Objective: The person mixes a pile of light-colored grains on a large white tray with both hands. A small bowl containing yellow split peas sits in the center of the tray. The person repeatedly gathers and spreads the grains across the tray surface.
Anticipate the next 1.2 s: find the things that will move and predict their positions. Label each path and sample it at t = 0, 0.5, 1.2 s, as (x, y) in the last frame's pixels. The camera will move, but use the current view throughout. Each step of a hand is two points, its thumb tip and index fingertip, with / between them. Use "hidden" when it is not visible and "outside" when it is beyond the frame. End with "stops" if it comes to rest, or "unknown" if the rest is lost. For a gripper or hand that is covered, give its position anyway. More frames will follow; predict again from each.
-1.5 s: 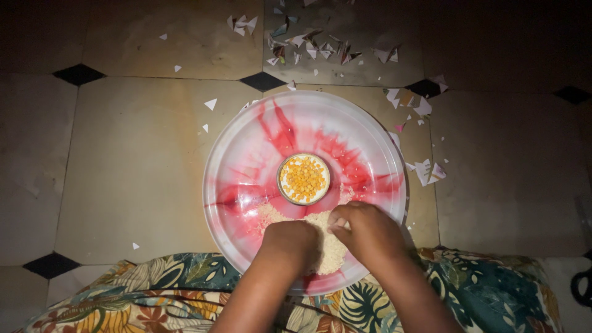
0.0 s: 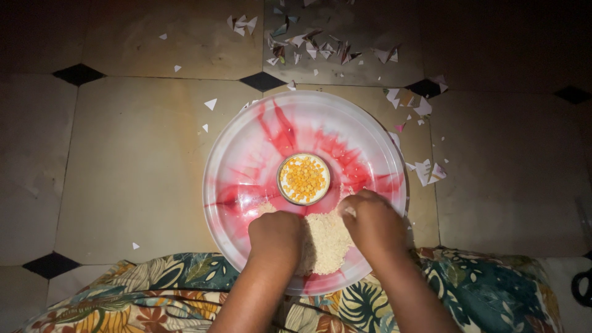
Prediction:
right hand: (344, 215)/(343, 209) (338, 224)/(340, 222) (346, 207)/(351, 185)

